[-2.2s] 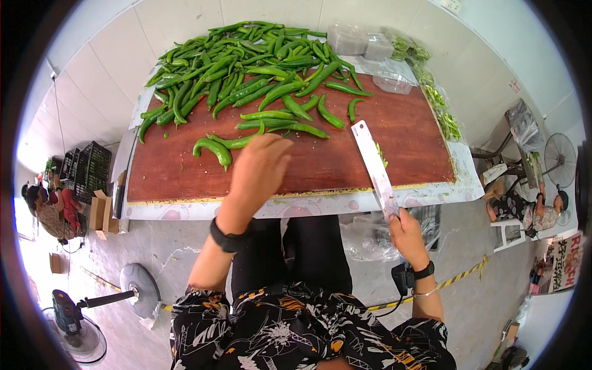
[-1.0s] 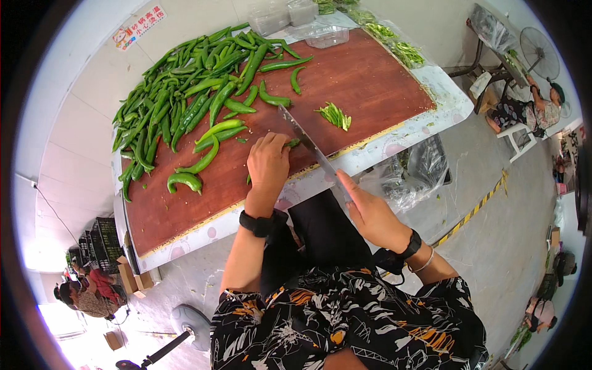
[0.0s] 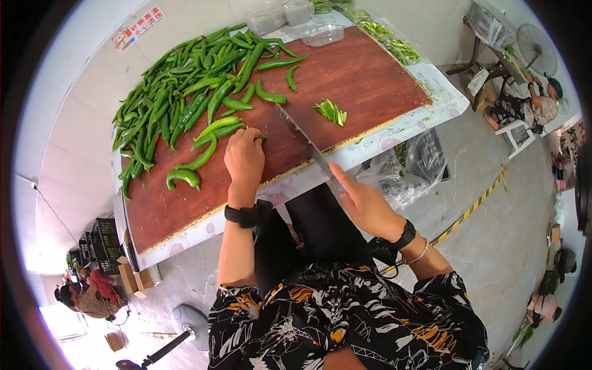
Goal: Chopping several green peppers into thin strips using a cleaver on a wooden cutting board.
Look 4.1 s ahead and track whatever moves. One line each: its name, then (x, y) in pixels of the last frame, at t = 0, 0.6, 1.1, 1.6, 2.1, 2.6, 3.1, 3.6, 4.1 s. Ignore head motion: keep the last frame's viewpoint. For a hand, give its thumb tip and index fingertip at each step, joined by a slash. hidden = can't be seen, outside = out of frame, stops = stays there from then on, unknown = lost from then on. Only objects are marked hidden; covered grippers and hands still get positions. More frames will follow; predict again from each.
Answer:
steel cleaver with light blue handle: (306, 144) (338, 129) (474, 135) (434, 129) (326, 112) (318, 149) (312, 159) (310, 161) (308, 161)
long green pepper: (242, 151) (243, 162) (243, 162) (247, 158) (250, 154) (255, 157) stops
left hand: (258, 140)/(259, 135) (285, 139)/(284, 134) (400, 166)/(410, 132) (274, 161)/(266, 137) (249, 155)/(251, 145) (268, 155)/(268, 145) stops
right hand: (342, 197)/(334, 160) (362, 191)/(363, 153) (456, 186)/(476, 162) (423, 181)/(436, 156) (360, 181)/(357, 153) (350, 195)/(344, 163) (343, 203)/(337, 172) (341, 205)/(335, 174) (336, 205)/(331, 174)

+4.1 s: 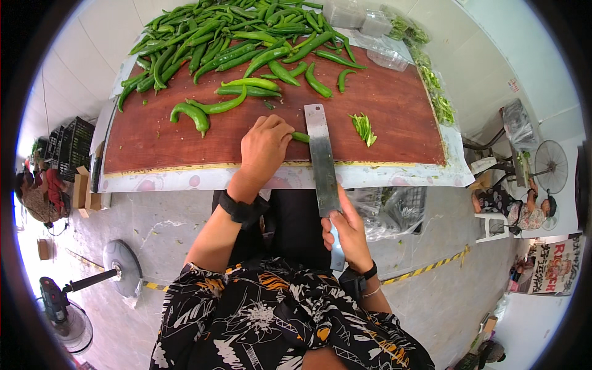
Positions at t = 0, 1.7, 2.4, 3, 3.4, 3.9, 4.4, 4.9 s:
steel cleaver with light blue handle: (323, 162) (314, 158) (307, 155) (306, 153) (306, 153) (296, 153) (297, 154) (282, 157)
right hand: (331, 215)/(337, 185) (322, 207)/(326, 180) (316, 202)/(319, 176) (315, 201)/(319, 175) (316, 201)/(318, 175) (307, 200)/(308, 174) (309, 199)/(310, 173) (297, 205)/(298, 175)

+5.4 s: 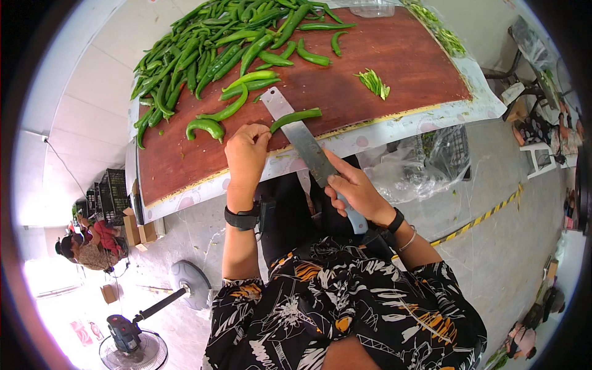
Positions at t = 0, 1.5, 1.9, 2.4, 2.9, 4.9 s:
steel cleaver with light blue handle: (302, 139) (294, 142) (337, 112) (370, 105) (368, 97) (342, 96)
long green pepper: (292, 117) (292, 117) (292, 117) (292, 106) (302, 122) (266, 124)
green pepper half: hidden (254, 94) (270, 100) (260, 97) stops
left hand: (267, 134)/(265, 131) (232, 106)/(228, 100) (266, 111)/(265, 99) (294, 108)/(297, 104) (310, 130)/(313, 122) (247, 113)/(238, 107)
right hand: (331, 180)/(324, 152) (328, 184)/(318, 155) (361, 163)/(357, 133) (385, 156)/(384, 123) (387, 153)/(386, 123) (389, 148)/(381, 111)

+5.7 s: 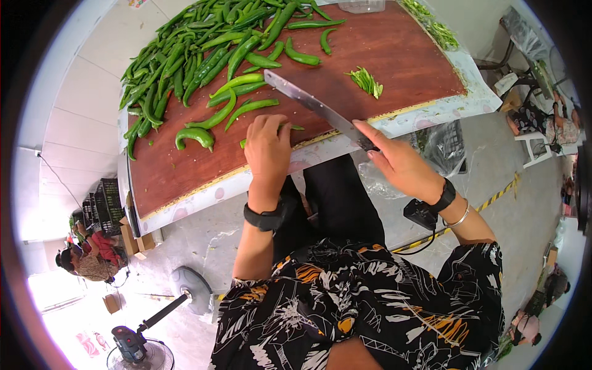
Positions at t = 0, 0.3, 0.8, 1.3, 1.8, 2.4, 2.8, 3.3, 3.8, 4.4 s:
steel cleaver with light blue handle: (321, 109) (297, 122) (296, 126) (286, 122) (293, 126) (301, 115) (290, 118) (281, 125) (276, 124) (281, 127)
left hand: (285, 126)/(284, 121) (282, 132)/(282, 127) (284, 132)/(284, 127) (283, 132)/(284, 128) (282, 134)/(282, 130) (288, 135)/(289, 128) (279, 137)/(280, 130) stops
right hand: (372, 155)/(361, 117) (369, 165)/(346, 132) (372, 162)/(342, 133) (362, 157)/(334, 130) (369, 162)/(341, 134) (367, 153)/(342, 123) (365, 153)/(339, 124) (365, 153)/(330, 129) (357, 147)/(324, 126) (363, 157)/(330, 131)

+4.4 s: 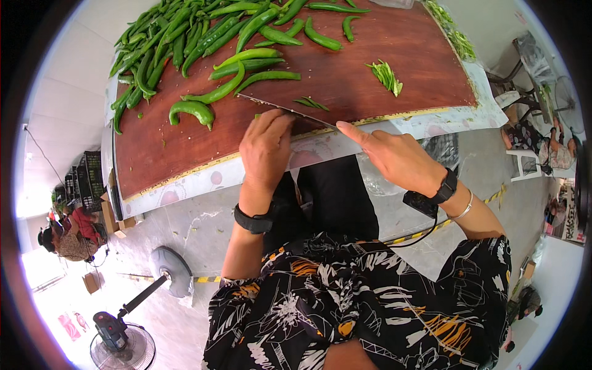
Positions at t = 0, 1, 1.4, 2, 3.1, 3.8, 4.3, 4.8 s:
steel cleaver with light blue handle: (290, 110) (290, 110) (282, 102) (270, 102) (280, 103) (274, 107) (277, 110) (268, 106)
left hand: (284, 122)/(288, 116) (287, 121)/(288, 116) (288, 122)/(288, 117) (286, 124)/(287, 117) (271, 121)/(272, 115) (279, 122)/(280, 116) stops
right hand: (373, 153)/(344, 122) (373, 153)/(344, 122) (360, 141)/(330, 112) (352, 141)/(319, 112) (351, 141)/(322, 108) (355, 143)/(323, 117) (354, 150)/(327, 119) (345, 143)/(315, 116)

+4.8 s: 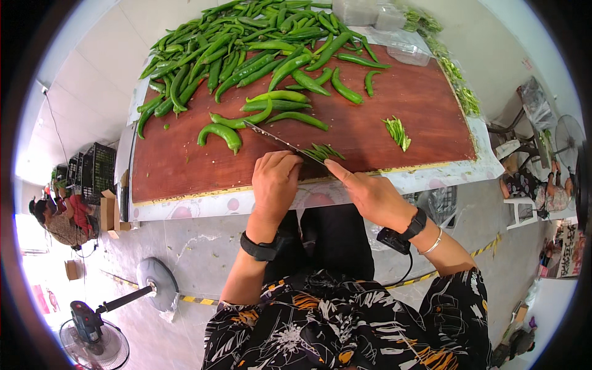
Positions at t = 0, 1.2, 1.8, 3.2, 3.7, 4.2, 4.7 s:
steel cleaver with light blue handle: (290, 146) (450, 145) (397, 142) (330, 139) (337, 144) (332, 134) (320, 136)
green pepper half: (297, 117) (297, 117) (311, 137) (307, 146) stops
left hand: (297, 164)/(299, 158) (346, 135)/(351, 118) (314, 139)/(318, 130) (331, 154)/(332, 151) stops
right hand: (354, 189)/(331, 162) (442, 201)/(455, 176) (408, 204)/(415, 172) (376, 182)/(384, 179) (384, 186)/(392, 184) (378, 179)/(385, 177) (371, 178)/(378, 175)

